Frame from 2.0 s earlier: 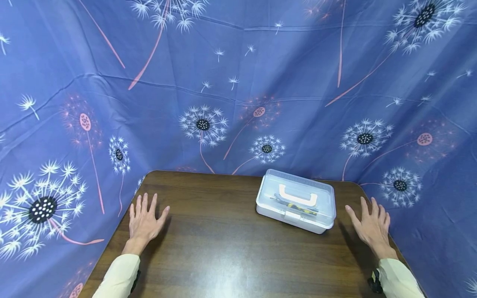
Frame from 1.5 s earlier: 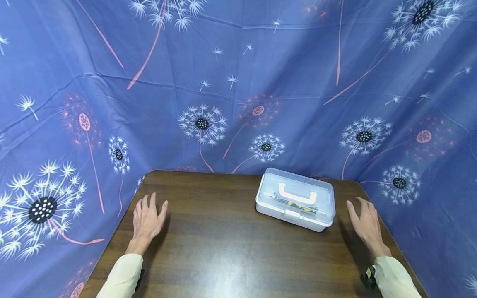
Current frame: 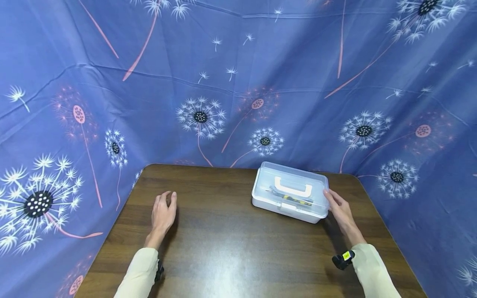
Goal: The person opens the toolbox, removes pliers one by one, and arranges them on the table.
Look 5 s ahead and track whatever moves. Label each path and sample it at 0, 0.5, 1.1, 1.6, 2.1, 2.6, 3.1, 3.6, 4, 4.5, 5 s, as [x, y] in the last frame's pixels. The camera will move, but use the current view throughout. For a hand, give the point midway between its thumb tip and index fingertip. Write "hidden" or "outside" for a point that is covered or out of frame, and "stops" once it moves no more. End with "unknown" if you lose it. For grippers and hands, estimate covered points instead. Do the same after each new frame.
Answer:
white plastic toolbox with clear lid: [291, 193] [282, 192] [272, 192] [261, 192] [252, 192] [249, 193] [248, 195] [248, 199] [249, 204] [249, 209] [249, 211]
left hand: [174, 193] [184, 192] [195, 191] [206, 189] [214, 187] [218, 187] [217, 189] [217, 192] [216, 198] [215, 203] [216, 204]
right hand: [334, 191] [325, 188] [313, 186] [302, 185] [291, 185] [287, 185] [288, 187] [288, 192] [289, 196] [290, 202] [293, 205]

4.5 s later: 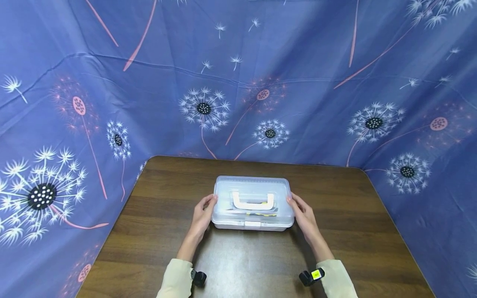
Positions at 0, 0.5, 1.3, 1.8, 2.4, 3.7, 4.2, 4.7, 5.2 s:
left hand: [218, 197] [219, 197] [221, 185] stops
right hand: [294, 197] [297, 200] [300, 228] [270, 234] [260, 231] [260, 235] [260, 241] [260, 243] [273, 245]

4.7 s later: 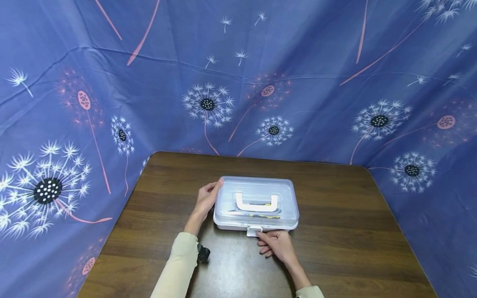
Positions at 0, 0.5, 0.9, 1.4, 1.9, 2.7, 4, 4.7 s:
white plastic toolbox with clear lid: [256, 204] [256, 205] [256, 205] [255, 205] [257, 202] [257, 202] [256, 196] [256, 194]
right hand: [263, 240] [276, 243] [297, 229] [296, 224] [299, 209] [301, 197] [303, 165] [299, 168]

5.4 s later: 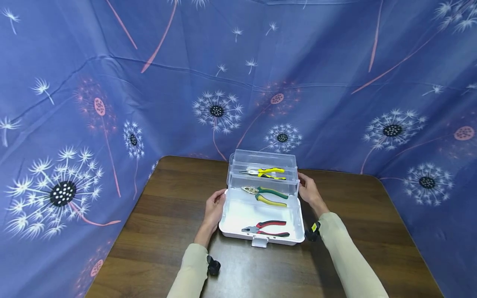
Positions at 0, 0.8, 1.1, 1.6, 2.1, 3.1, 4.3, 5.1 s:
yellow and black needle-nose pliers: [262, 173] [262, 173] [262, 173] [262, 173] [262, 173] [261, 172] [260, 170] [283, 160]
right hand: [302, 178] [303, 180] [304, 173] [297, 166] [281, 168] [267, 171] [269, 172] [293, 161]

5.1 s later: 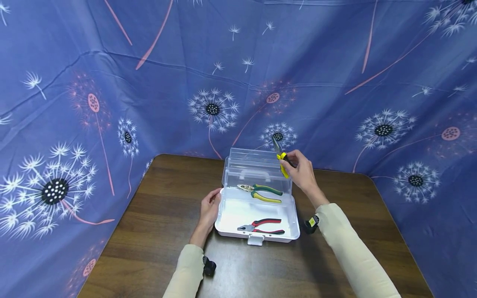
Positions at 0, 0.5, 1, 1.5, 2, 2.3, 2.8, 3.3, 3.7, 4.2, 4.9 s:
yellow and black needle-nose pliers: [281, 157] [301, 164] [310, 178] [311, 196] [310, 206] [311, 207] [310, 207] [310, 205] [309, 205] [311, 206] [316, 212]
right hand: [288, 159] [308, 167] [317, 182] [318, 199] [317, 209] [318, 211] [317, 212] [316, 212] [317, 212] [318, 211] [307, 189]

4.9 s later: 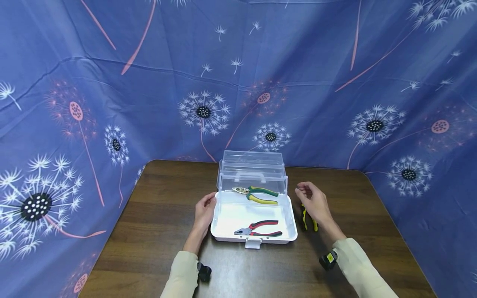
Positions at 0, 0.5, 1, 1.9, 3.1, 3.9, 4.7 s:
green and yellow combination pliers: [254, 195] [254, 195] [254, 195] [251, 194] [276, 180] [306, 183] [326, 195]
right hand: [302, 189] [284, 184] [266, 191] [251, 194] [276, 176] [309, 177] [331, 191]

